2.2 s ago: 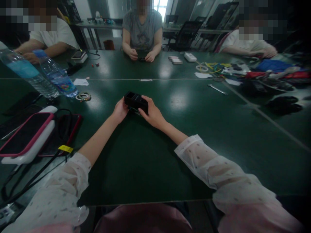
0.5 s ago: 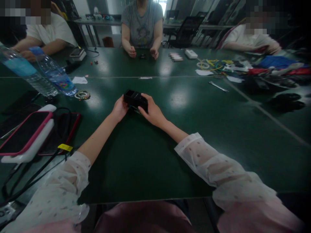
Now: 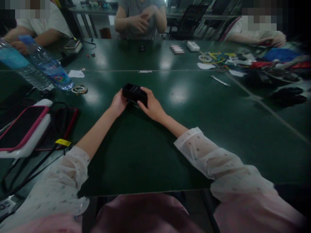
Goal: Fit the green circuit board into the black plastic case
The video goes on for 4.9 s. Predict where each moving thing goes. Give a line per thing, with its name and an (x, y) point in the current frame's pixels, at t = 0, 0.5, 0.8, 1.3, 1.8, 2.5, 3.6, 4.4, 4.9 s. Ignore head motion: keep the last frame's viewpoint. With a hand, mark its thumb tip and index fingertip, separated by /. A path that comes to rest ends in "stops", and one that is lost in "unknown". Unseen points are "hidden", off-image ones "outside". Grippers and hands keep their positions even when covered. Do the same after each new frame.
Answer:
black plastic case: (135, 93) (135, 93) (135, 93) (135, 93) (135, 94) (152, 81) (150, 90) (139, 92) (137, 94)
right hand: (139, 103)/(141, 87) (138, 103)/(141, 87) (139, 103)/(141, 87) (139, 102)/(141, 88) (140, 103)/(140, 87) (153, 90)/(160, 79) (153, 95)/(156, 87) (144, 97)/(146, 88) (141, 100)/(142, 91)

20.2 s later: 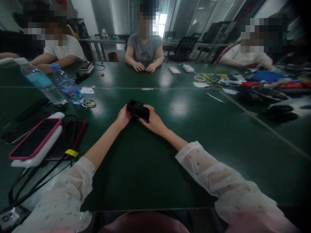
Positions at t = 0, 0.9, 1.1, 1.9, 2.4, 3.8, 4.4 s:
black plastic case: (138, 109) (138, 109) (138, 109) (138, 110) (138, 110) (144, 104) (150, 106)
right hand: (141, 120)/(144, 106) (142, 120)/(144, 106) (142, 120)/(144, 105) (142, 120)/(144, 106) (142, 120)/(144, 105) (145, 114)/(152, 101) (153, 112)/(156, 105)

